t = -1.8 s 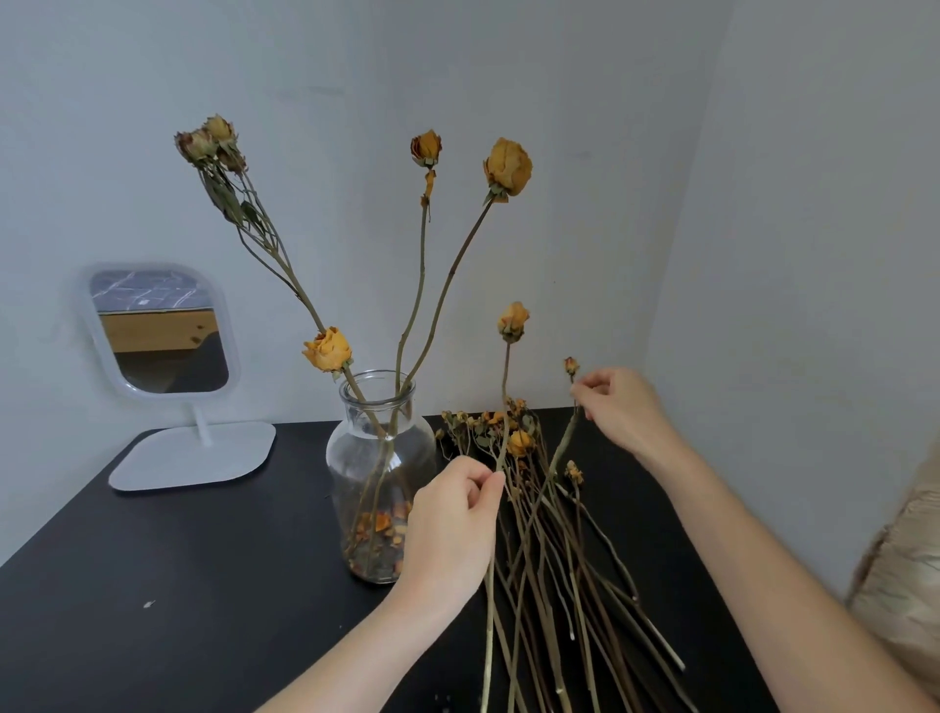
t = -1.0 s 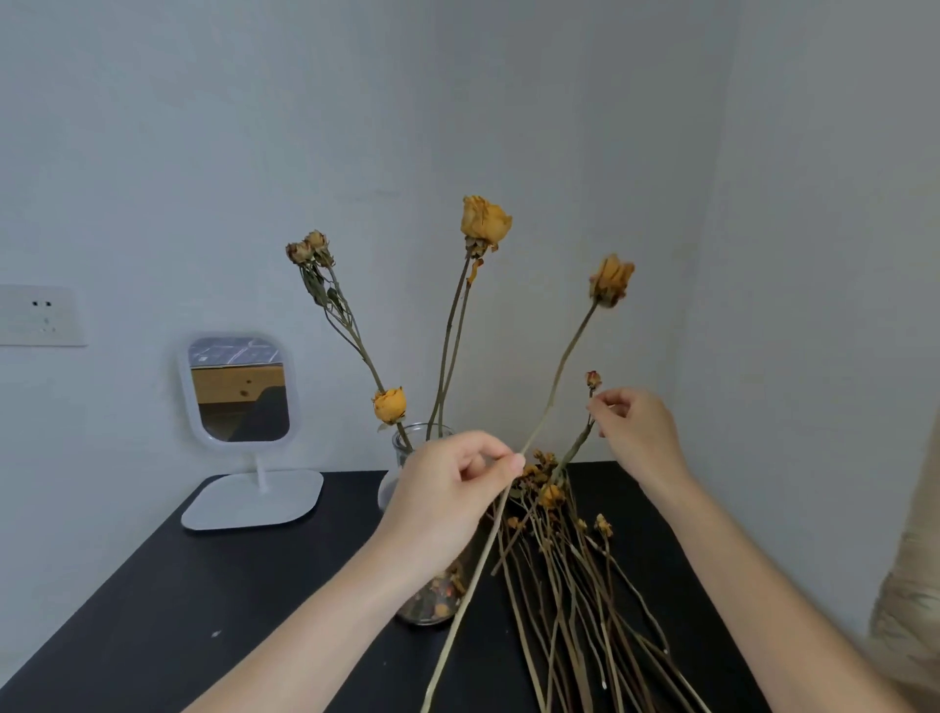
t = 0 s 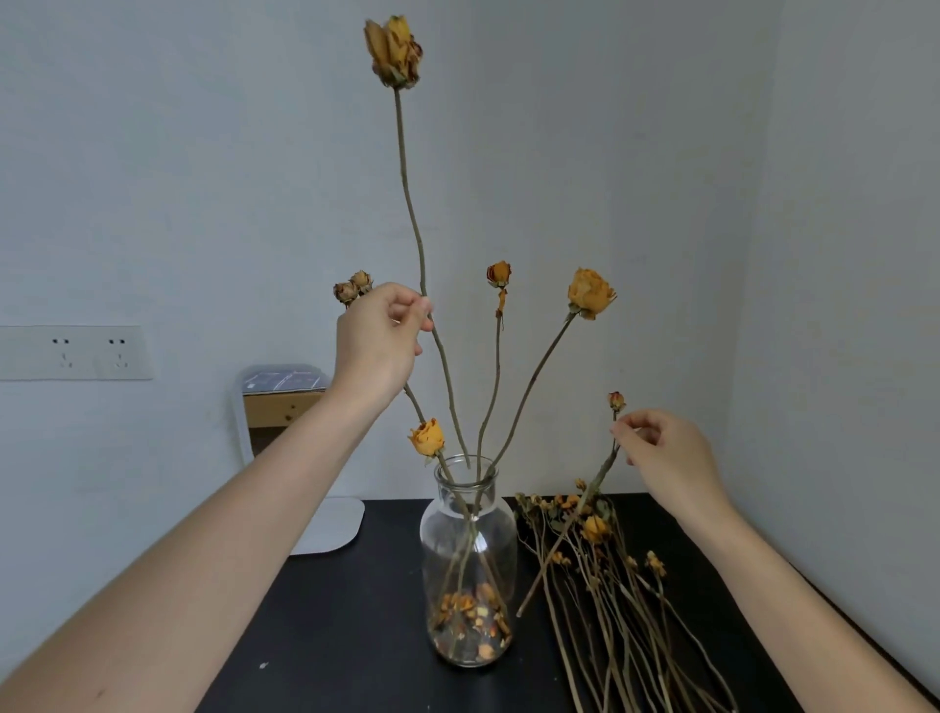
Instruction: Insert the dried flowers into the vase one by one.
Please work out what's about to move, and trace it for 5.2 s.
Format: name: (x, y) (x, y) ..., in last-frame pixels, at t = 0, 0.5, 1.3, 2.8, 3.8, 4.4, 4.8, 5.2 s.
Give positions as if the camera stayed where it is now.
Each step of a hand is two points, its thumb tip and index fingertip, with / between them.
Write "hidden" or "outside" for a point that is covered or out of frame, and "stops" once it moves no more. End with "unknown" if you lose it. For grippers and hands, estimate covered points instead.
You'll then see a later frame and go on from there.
long-stemmed dried amber rose: (423, 287) (459, 404) (489, 429) (499, 440) stops
short dried rosebud stem: (582, 504) (576, 513) (572, 524) (470, 428) (464, 471) hidden hidden hidden
left hand: (420, 291)/(428, 300) (448, 319)/(457, 337) (515, 395)/(491, 400) (493, 504)/(471, 467) (493, 507)/(472, 467) (469, 532)/(432, 496) (584, 645)/(575, 635) (567, 626)/(542, 625)
right hand: (612, 419)/(607, 424) (605, 428)/(601, 432) (601, 438)/(597, 440) (469, 343)/(463, 351) (454, 436)/(464, 447) (458, 419)/(463, 437) (606, 566)/(603, 567) (623, 604)/(624, 607)

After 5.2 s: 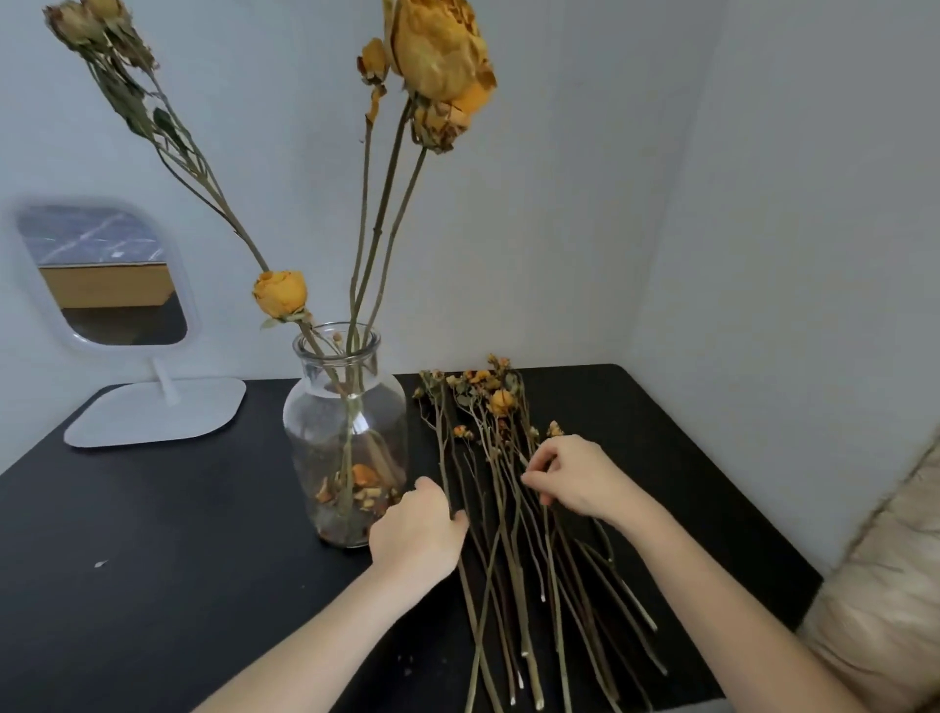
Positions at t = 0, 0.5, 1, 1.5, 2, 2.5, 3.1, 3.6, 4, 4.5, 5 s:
clear glass vase: (345, 438) (345, 438) (345, 438) (345, 438) (345, 438) (345, 438) (345, 438) (345, 438) (345, 438) (345, 438) (328, 458)
branched dried spray with pale buds: (451, 522) (453, 511) (426, 497) (453, 464) (448, 296) outside outside (308, 225) (330, 271) (327, 277) (295, 250)
thin-stemmed dried orange rose: hidden (503, 514) (501, 506) (533, 451) (546, 373) (517, 321) (505, 327) (501, 328) (497, 329) (504, 287) (600, 97)
left hand: (461, 497)/(436, 498) (464, 483)/(449, 506) (440, 484)/(414, 511) (459, 473)/(427, 504) (380, 430)/(389, 465) (175, 52)/(223, 116) (249, 57)/(282, 107) (302, 127)/(303, 168) (321, 175)/(301, 204) (312, 197)/(293, 240) (346, 428)/(333, 355)
right hand: (519, 473)/(520, 476) (497, 483)/(508, 488) (487, 478)/(508, 485) (513, 399)/(515, 424) (537, 294)/(528, 299) (511, 236)/(500, 248) (496, 250)/(487, 263) (493, 264)/(484, 276) (489, 268)/(481, 277) (509, 227)/(491, 239) (573, 107)/(540, 120)

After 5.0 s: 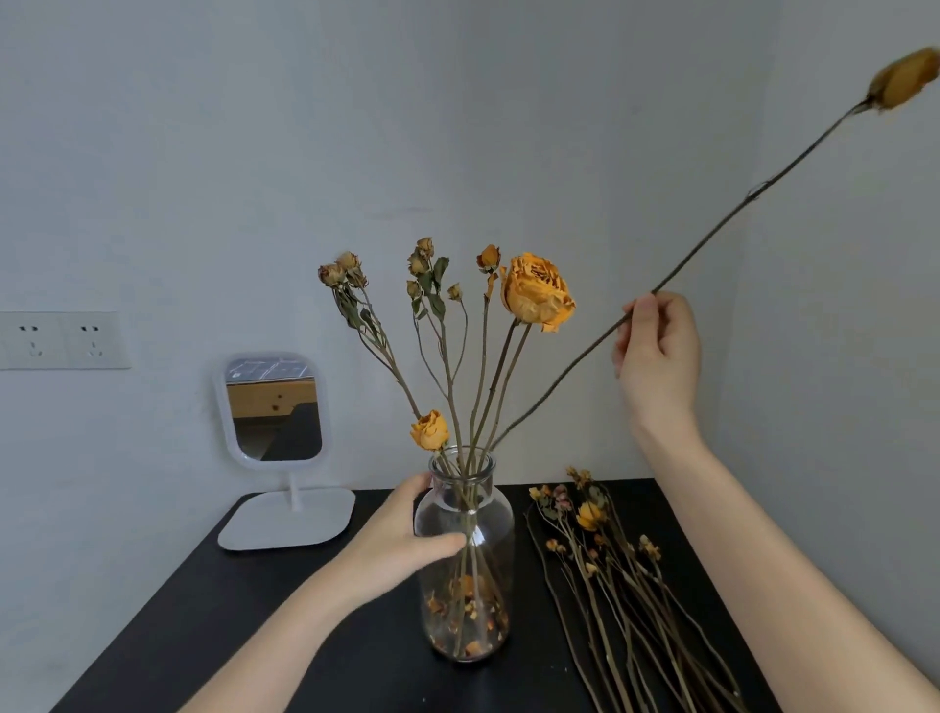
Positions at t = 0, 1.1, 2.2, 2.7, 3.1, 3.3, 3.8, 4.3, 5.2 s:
thin-stemmed dried orange rose: (664, 282) (593, 307) (496, 417) (501, 430) (511, 397) stops
dried stem with bent small bloom: hidden hidden hidden hidden (559, 613) (559, 613) (560, 644) (554, 613) (610, 594)
thick leafy dried flower stem: hidden hidden hidden hidden hidden hidden (611, 636) (617, 596) (641, 564)
left hand: (470, 539)/(456, 474) (499, 495)/(478, 467) (498, 497)/(475, 468) (493, 502)/(452, 467) (557, 652)/(552, 642) (578, 617)/(551, 612) (561, 617)/(547, 622) (560, 601)/(550, 619) (595, 634)/(586, 667)
right hand: (646, 295)/(625, 308) (596, 303)/(581, 318) (478, 425)/(482, 436) (495, 437)/(493, 435) (596, 507)/(591, 509) (613, 567)/(609, 572) (593, 598)/(601, 609) (589, 555)/(608, 575) (630, 498)/(631, 517)

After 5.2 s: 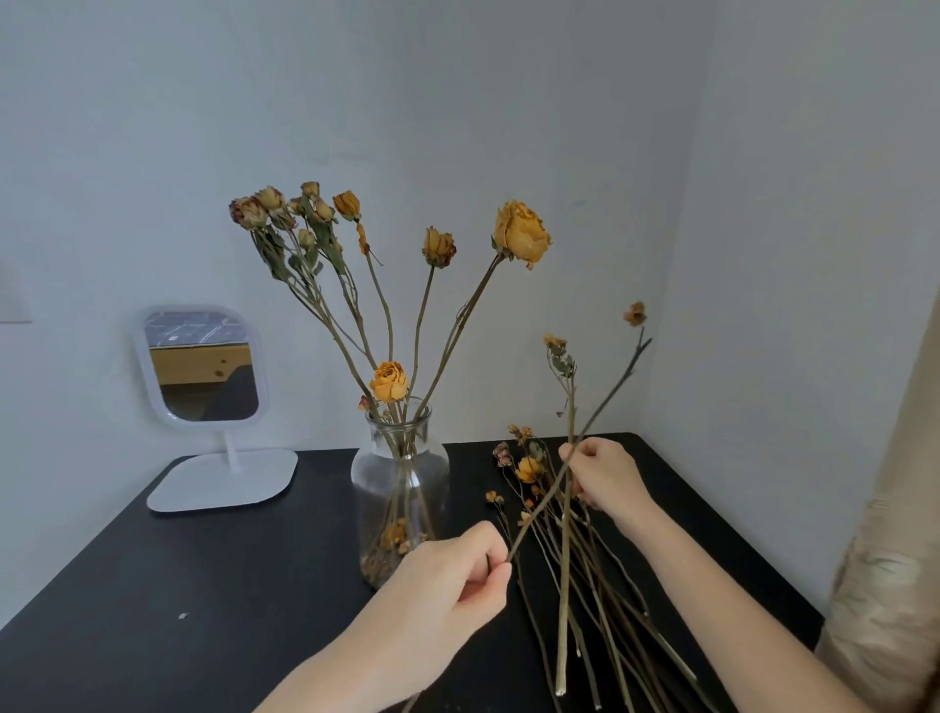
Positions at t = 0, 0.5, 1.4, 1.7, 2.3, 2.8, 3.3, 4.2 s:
dried stem with bent small bloom: (526, 529) (381, 291) (402, 245) (410, 321) (427, 360) stops
thick leafy dried flower stem: (567, 507) (550, 479) (536, 469) (537, 473) (535, 472) (550, 390) (639, 266) (507, 257)
left hand: (511, 566)/(499, 594) (391, 335)/(393, 353) (403, 237)/(406, 267) (414, 270)/(418, 289) (427, 299)/(414, 303) (318, 398)/(330, 460) (427, 446)/(406, 413) (427, 441)/(394, 405)
right hand: (560, 448)/(560, 465) (539, 444)/(539, 461) (524, 444)/(524, 459) (523, 446)/(524, 460) (521, 446)/(521, 459) (547, 371)/(538, 373) (600, 280)/(592, 284) (458, 301)/(454, 305)

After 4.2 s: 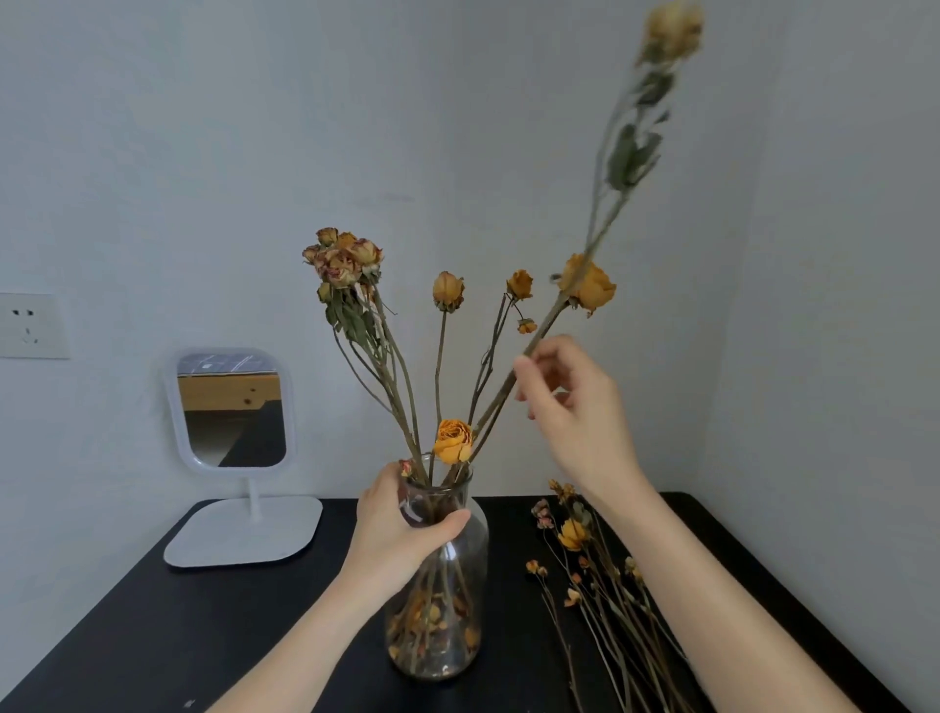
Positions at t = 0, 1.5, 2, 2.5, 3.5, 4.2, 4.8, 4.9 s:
thick leafy dried flower stem: (560, 304) (431, 397) (424, 394) (426, 400) (447, 400) stops
thin dried stem with red-orange buds: (566, 647) (566, 647) (566, 647) (566, 647) (572, 701) (501, 675) (495, 659) (496, 658)
branched dried spray with brown buds: hidden hidden hidden hidden (628, 615) (629, 596) (646, 574) (648, 575)
left hand: (469, 510)/(432, 464) (457, 516)/(435, 467) (454, 515)/(433, 465) (449, 516)/(424, 456) (574, 640)/(557, 647) (519, 622)/(500, 653) (514, 606)/(515, 638) (514, 606)/(520, 642)
right hand: (515, 360)/(512, 365) (421, 405)/(427, 404) (412, 404)/(425, 404) (425, 416)/(435, 382) (592, 613)/(594, 609) (612, 576)/(627, 569) (632, 550)/(629, 561) (633, 556)/(630, 564)

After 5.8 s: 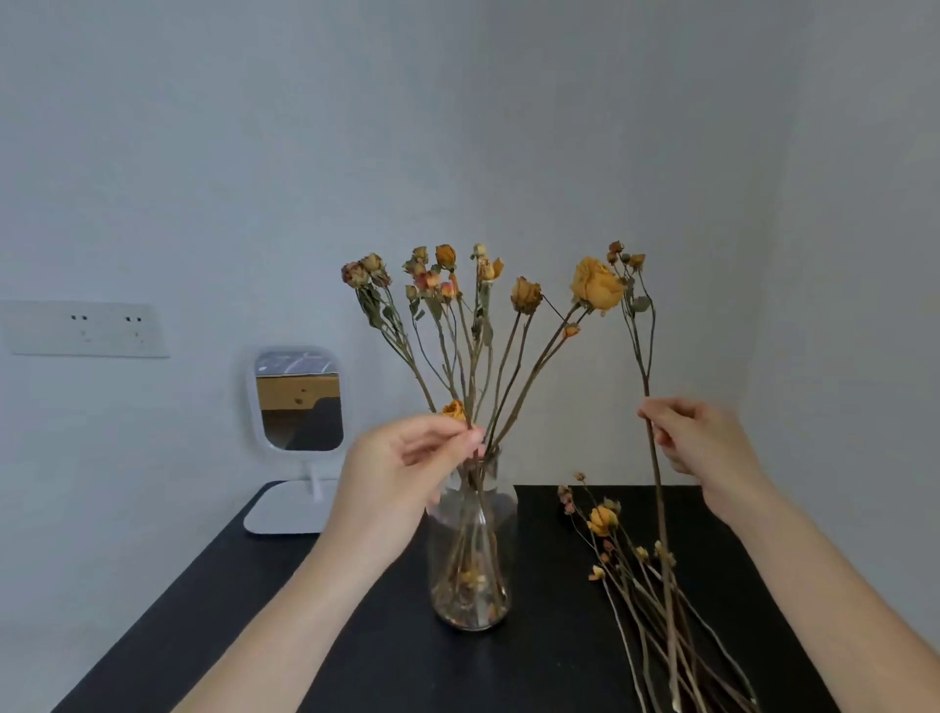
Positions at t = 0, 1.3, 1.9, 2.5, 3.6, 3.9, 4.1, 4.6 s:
clear glass vase: (472, 541) (472, 541) (472, 541) (472, 541) (452, 543) stops
thin dried stem with red-orange buds: (470, 434) (479, 393) (486, 409) (476, 410) stops
branched dried spray with brown buds: (654, 448) (640, 463) (635, 471) (629, 471) (683, 323) (686, 286) (678, 280) (570, 286)
left hand: (481, 434)/(492, 433) (485, 376)/(481, 378) (491, 376)/(484, 376) (463, 421)/(435, 403) (479, 481)/(450, 448) (477, 477)/(433, 440) (472, 478)/(445, 444) (481, 478)/(460, 449)
right hand: (642, 401)/(630, 410) (626, 414)/(620, 423) (621, 421)/(613, 428) (614, 421)/(607, 427) (667, 333)/(656, 337) (661, 300)/(650, 307) (652, 294)/(643, 301) (556, 302)/(546, 313)

